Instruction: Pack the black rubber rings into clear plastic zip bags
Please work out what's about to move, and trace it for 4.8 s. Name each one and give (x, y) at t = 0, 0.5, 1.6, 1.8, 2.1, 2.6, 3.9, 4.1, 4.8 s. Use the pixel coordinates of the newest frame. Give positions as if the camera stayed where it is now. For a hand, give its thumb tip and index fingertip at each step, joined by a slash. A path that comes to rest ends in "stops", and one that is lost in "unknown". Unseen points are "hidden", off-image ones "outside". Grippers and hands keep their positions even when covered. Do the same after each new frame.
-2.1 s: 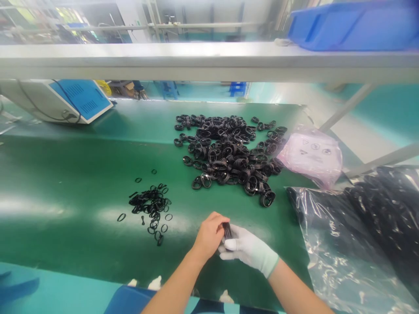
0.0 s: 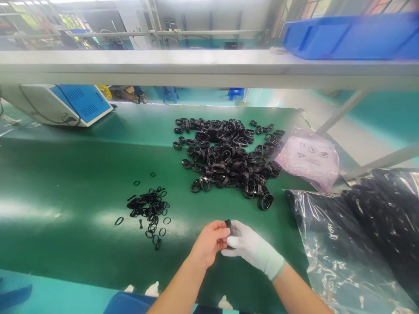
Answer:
stack of black rings: (228, 229) (227, 229) (227, 226) (224, 228) (224, 224) (229, 227) (239, 228) stops
left hand: (231, 230)/(227, 229) (226, 227)/(224, 233) (220, 223)/(229, 216) (218, 217)/(226, 218) (218, 215)/(222, 210) (222, 238)/(226, 216) (230, 214)/(229, 202) (223, 186)/(221, 184) (230, 230)/(229, 236)
right hand: (230, 240)/(224, 228) (227, 240)/(221, 228) (226, 241)/(221, 226) (247, 220)/(244, 215) (274, 203)/(263, 192) (242, 224)/(246, 224) (240, 228)/(242, 226) stops

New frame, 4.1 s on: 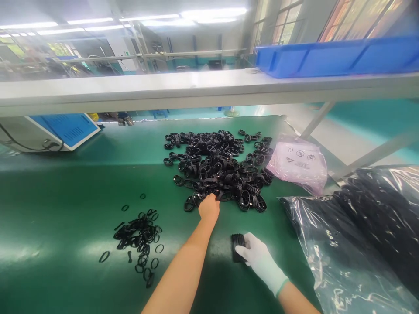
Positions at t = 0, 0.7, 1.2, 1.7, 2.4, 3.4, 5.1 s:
stack of black rings: (238, 248) (236, 248) (235, 247) (235, 248) (233, 247) (227, 247) (226, 245)
left hand: (218, 202)/(216, 199) (230, 252)/(229, 259) (231, 254)/(230, 260) (203, 210)/(196, 192) (227, 269)/(224, 234) (215, 263)/(213, 266) (218, 265)/(218, 231)
right hand: (240, 248)/(241, 245) (240, 247)/(242, 245) (240, 246)/(242, 247) (236, 249)/(242, 248) (237, 249)/(241, 246) (227, 251)/(239, 244) unknown

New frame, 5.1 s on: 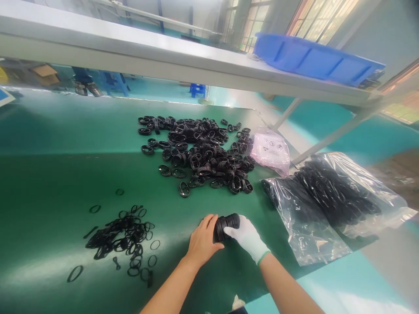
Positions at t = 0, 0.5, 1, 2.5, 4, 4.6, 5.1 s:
stack of black rings: (227, 227) (228, 226) (228, 226) (226, 228) (314, 281) (304, 261) (286, 226)
clear plastic zip bag: (301, 220) (301, 220) (301, 220) (301, 220) (301, 220) (315, 213) (318, 211)
left hand: (220, 246)/(218, 216) (228, 243)/(223, 216) (229, 246)/(224, 217) (221, 248)/(219, 219) (298, 250)/(294, 239) (321, 247)/(318, 250) (332, 251)/(332, 254)

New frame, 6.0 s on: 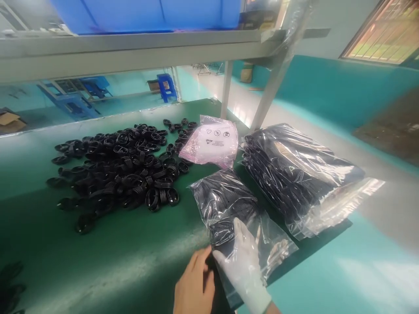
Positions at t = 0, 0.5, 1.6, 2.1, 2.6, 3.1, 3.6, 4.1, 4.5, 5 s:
stack of black rings: (224, 235) (224, 226) (217, 215) (217, 215) (217, 215) (217, 215) hidden hidden hidden hidden
stack of black rings: hidden hidden hidden hidden hidden hidden (157, 204) (163, 202) (120, 251) (85, 299)
clear plastic zip bag: (237, 230) (238, 225) (232, 223) (227, 224) (232, 226) (236, 226) stops
left hand: (210, 276)/(215, 249) (222, 291)/(228, 287) (210, 287)/(218, 288) (210, 282)/(214, 290) (208, 302)/(209, 305) (151, 213)/(151, 209) (104, 237)/(122, 237) (135, 238)/(137, 223) (118, 246)/(132, 227) (107, 270)/(122, 257)
right hand: (224, 247)/(238, 218) (217, 243)/(234, 217) (216, 248)/(207, 239) (225, 241)/(220, 235) (236, 255)/(229, 245) (217, 287)/(219, 300) (162, 247)/(162, 250) (171, 211)/(173, 190) (129, 261)/(136, 237) (78, 304)/(91, 281)

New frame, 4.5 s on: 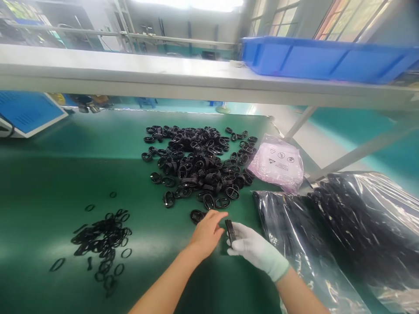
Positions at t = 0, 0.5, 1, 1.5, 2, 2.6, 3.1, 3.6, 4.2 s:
stack of black rings: (230, 233) (220, 260) (211, 249) (208, 264) (203, 251) (200, 254) (211, 255) (220, 243) (218, 246)
left hand: (217, 227)/(226, 216) (211, 242)/(221, 237) (209, 261)/(215, 246) (207, 245)/(216, 238) (207, 249)/(204, 251) (193, 251)/(203, 240) (186, 232)/(191, 227) (192, 231)/(201, 227) (212, 264)/(212, 233)
right hand: (234, 244)/(227, 225) (220, 262)/(212, 247) (223, 240)/(212, 238) (215, 248)/(203, 253) (205, 263)/(200, 242) (203, 270)/(197, 253) (218, 249)/(205, 245) (220, 251)/(220, 238) (223, 248)/(220, 235)

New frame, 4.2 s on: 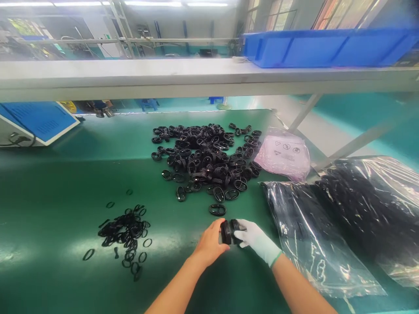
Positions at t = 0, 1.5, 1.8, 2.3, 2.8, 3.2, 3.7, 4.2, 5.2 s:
stack of black rings: (231, 232) (229, 233) (228, 231) (228, 232) (225, 233) (224, 234) (220, 235) (217, 228) (220, 238)
left hand: (226, 248)/(224, 221) (223, 250)/(223, 222) (217, 224)/(222, 210) (217, 224)/(215, 228) (220, 232)/(218, 238) (175, 201)/(182, 198) (209, 232)/(206, 240) (216, 229)/(209, 235) (214, 258)/(211, 227)
right hand: (235, 234)/(231, 223) (232, 234)/(230, 229) (226, 235)/(230, 226) (227, 235)/(230, 226) (225, 236)/(230, 227) (223, 238)/(232, 227) (222, 238)/(232, 227) (215, 239)/(236, 216) (216, 242)/(235, 222)

